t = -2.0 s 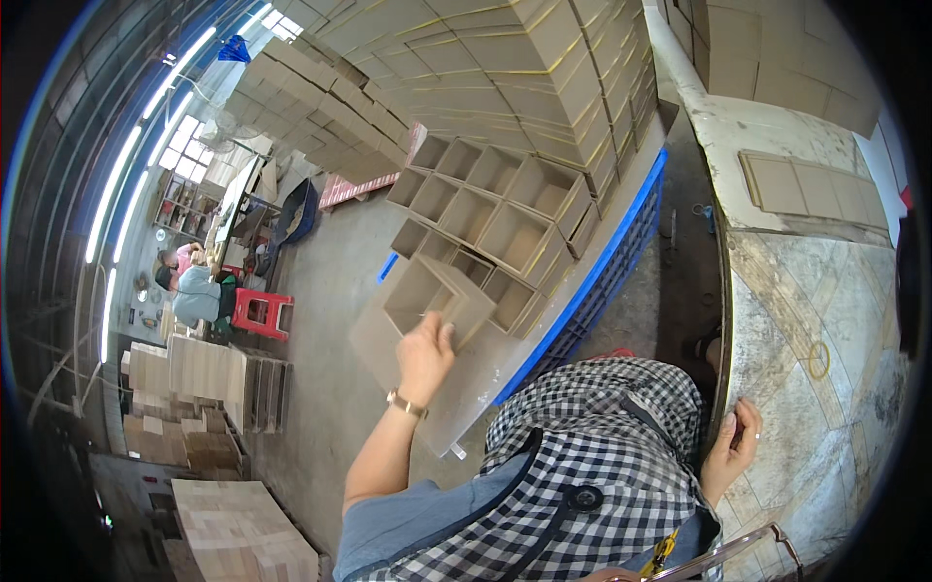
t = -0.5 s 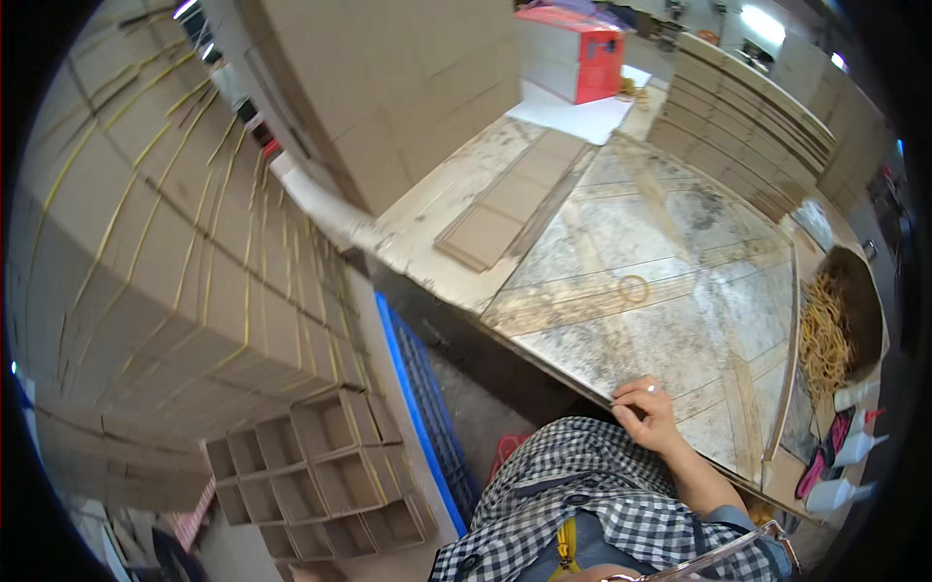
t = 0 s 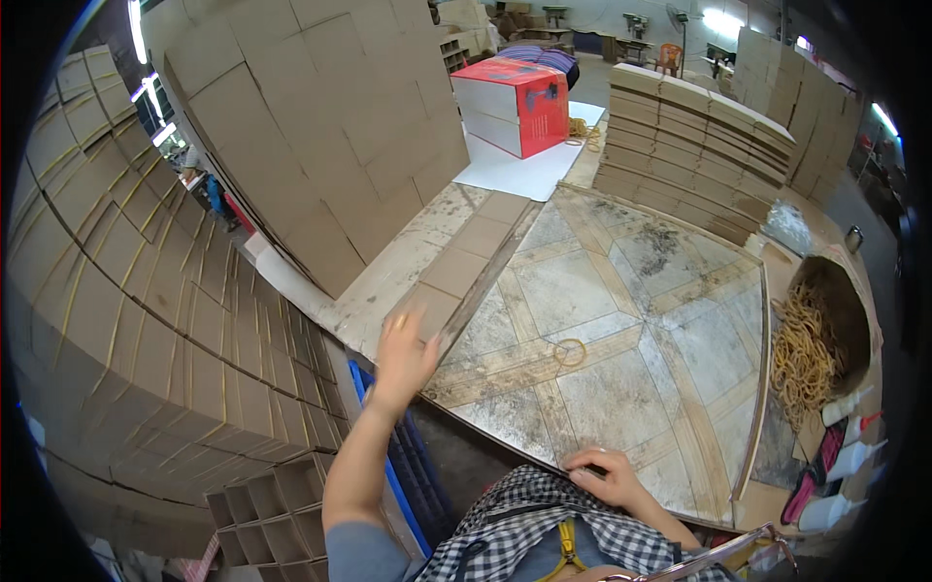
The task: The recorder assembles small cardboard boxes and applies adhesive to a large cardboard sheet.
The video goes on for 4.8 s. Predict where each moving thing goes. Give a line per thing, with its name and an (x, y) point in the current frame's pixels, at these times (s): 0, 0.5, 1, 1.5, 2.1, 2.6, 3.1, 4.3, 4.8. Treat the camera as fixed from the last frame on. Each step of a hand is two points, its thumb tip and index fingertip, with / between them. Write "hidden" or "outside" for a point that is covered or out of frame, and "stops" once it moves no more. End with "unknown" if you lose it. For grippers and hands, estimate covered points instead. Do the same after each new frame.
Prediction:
yellow rubber band: (569, 352) (569, 352) (601, 340) hidden hidden hidden hidden hidden hidden
set of flat creased cardboard strips: (466, 259) (473, 253) (488, 236) (681, 324) (669, 306) (684, 271) (686, 268) (687, 293) (687, 295)
left hand: (435, 338)/(425, 306) (464, 307)/(436, 264) (459, 277)/(458, 261) (626, 347)/(656, 301) (606, 309)/(639, 274) (617, 284)/(646, 257) (617, 281)/(642, 249) (605, 239)/(608, 243) (616, 214)/(620, 216)
right hand: (573, 475)/(571, 468) (644, 429)/(642, 422) (612, 354)/(612, 346) (770, 388)/(787, 367) (724, 354)/(726, 298) (730, 332)/(730, 286) (725, 329)/(729, 284) (711, 375)/(725, 367) (714, 372)/(719, 366)

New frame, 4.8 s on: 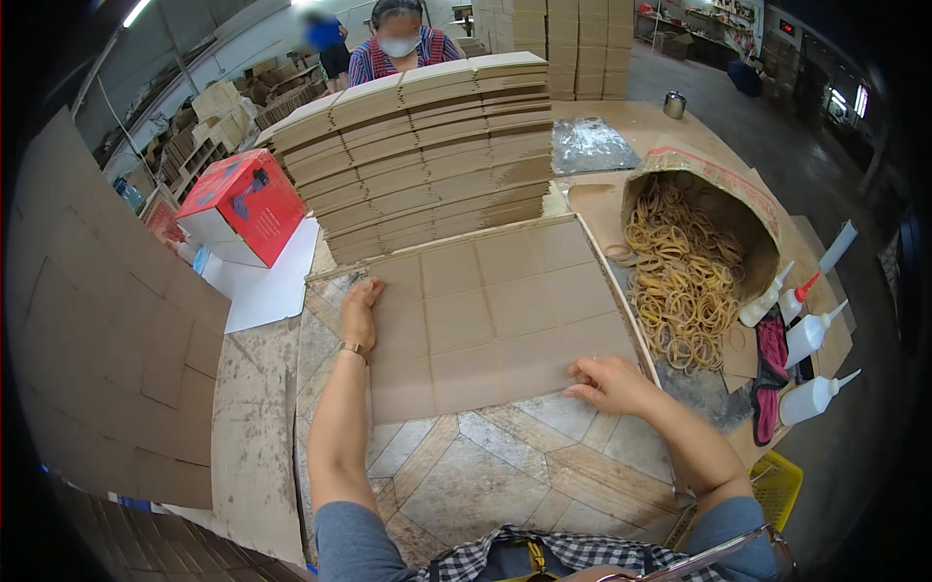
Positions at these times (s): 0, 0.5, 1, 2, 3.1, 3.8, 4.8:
thick bundle of flat cardboard strips: (403, 90) (403, 90) (400, 97) (405, 100) (271, 405) (260, 433) (244, 477)
left hand: (368, 282)/(376, 278) (256, 173)/(239, 173) (265, 124)/(279, 127) (272, 120)/(282, 136) (229, 491)/(230, 492) (253, 528)/(255, 539) (284, 542)/(260, 528)
right hand: (568, 395)/(573, 379) (569, 145)/(580, 132) (526, 66)/(541, 71) (545, 46)/(545, 68) (331, 312)/(332, 306) (303, 342)/(313, 309) (306, 425)/(311, 427)

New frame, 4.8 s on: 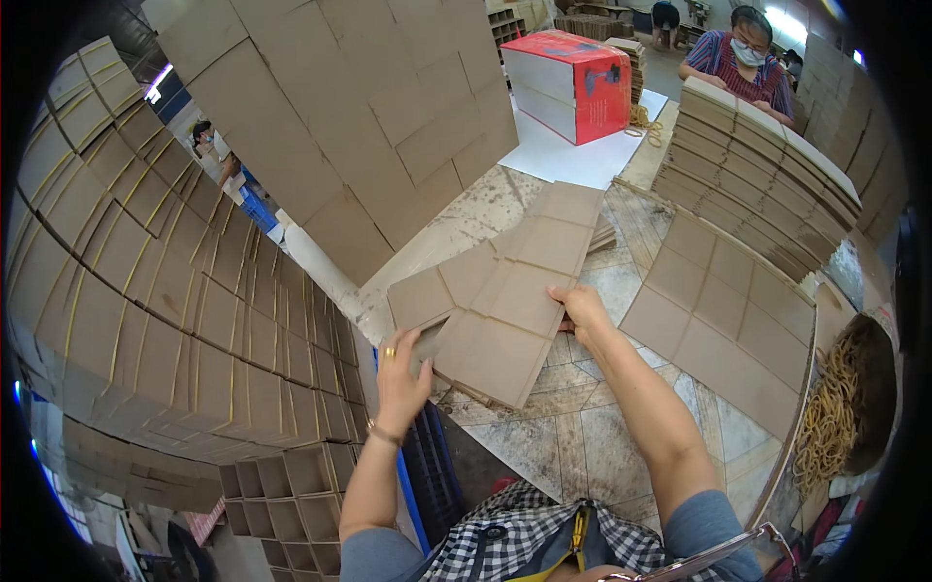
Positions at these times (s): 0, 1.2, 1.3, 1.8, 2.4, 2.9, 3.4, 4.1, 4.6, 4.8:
thick bundle of flat cardboard strips: (459, 284) (459, 337) (459, 334) (472, 352) (482, 296) (485, 239) stops
pair of flat creased cardboard strips: (521, 295) (506, 276) (507, 273) (490, 320) (628, 239) (667, 418) (630, 446) (653, 437) stops
left hand: (426, 363)/(417, 336) (452, 283)/(459, 305) (453, 279)/(461, 299) (456, 361)/(468, 366) (532, 308)/(540, 310) (526, 218)/(530, 218) (590, 466)/(652, 409) (592, 450)/(647, 406) (602, 343)/(609, 325) (606, 329)/(620, 326)
right hand: (551, 286)/(548, 291) (521, 284)/(523, 273) (521, 283)/(522, 271) (505, 306)/(495, 289) (671, 246)/(654, 206) (738, 467)/(734, 436) (686, 507)/(707, 441) (687, 519)/(711, 459) (711, 547)/(731, 529) (763, 579)/(765, 571)

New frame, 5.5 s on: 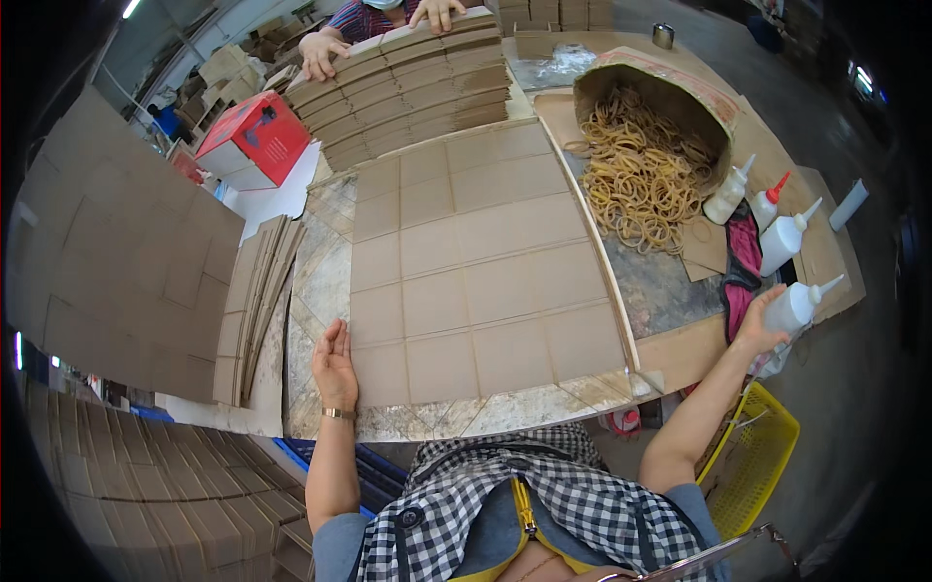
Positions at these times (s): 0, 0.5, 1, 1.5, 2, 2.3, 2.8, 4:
large white glue bottle: (792, 308) (785, 288) (545, 161) (392, 119) (371, 126) (375, 125) (411, 112) (564, 79)
left hand: (328, 337)/(338, 326) (420, 404)/(412, 375) (430, 404)/(417, 377) (440, 414)/(419, 387) (440, 416)/(417, 389) unknown
right hand: (789, 338)/(792, 298) (794, 316)/(791, 280) (555, 163)/(565, 149) (389, 131)/(406, 106) (370, 139)/(385, 112) (373, 137)/(388, 109) (408, 122)/(421, 99) (556, 88)/(575, 71)

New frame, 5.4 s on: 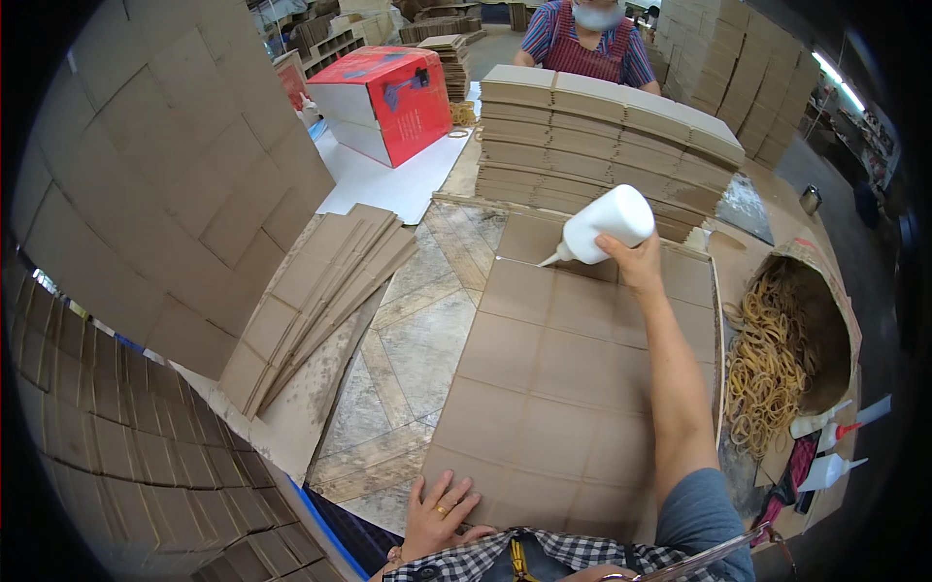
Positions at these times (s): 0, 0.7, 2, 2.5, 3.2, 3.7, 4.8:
large white glue bottle: (606, 226) (763, 282) (559, 275) (697, 307) (781, 337) (569, 353) (709, 386)
right hand: (598, 238)/(618, 208) (761, 288)/(772, 272) (549, 295)/(568, 256) (695, 321)/(709, 290) (778, 351)/(789, 332) (559, 385)/(577, 338) (700, 412)/(725, 362)

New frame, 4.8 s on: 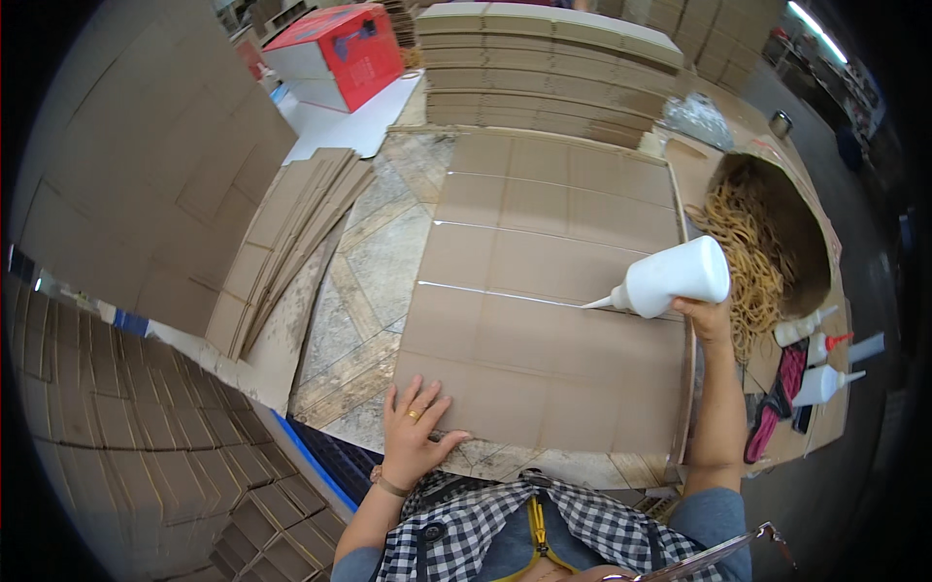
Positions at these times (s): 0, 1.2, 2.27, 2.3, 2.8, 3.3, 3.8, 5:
large white glue bottle: (674, 278) (490, 325) (661, 348) (670, 352) (755, 370) (772, 370) (695, 189) (697, 319)
right hand: (667, 303)/(688, 254) (482, 369)/(510, 290) (649, 388)/(681, 309) (660, 390)/(692, 312) (741, 400)/(771, 347) (744, 398)/(782, 350) (677, 183)/(708, 187) (671, 318)/(710, 310)

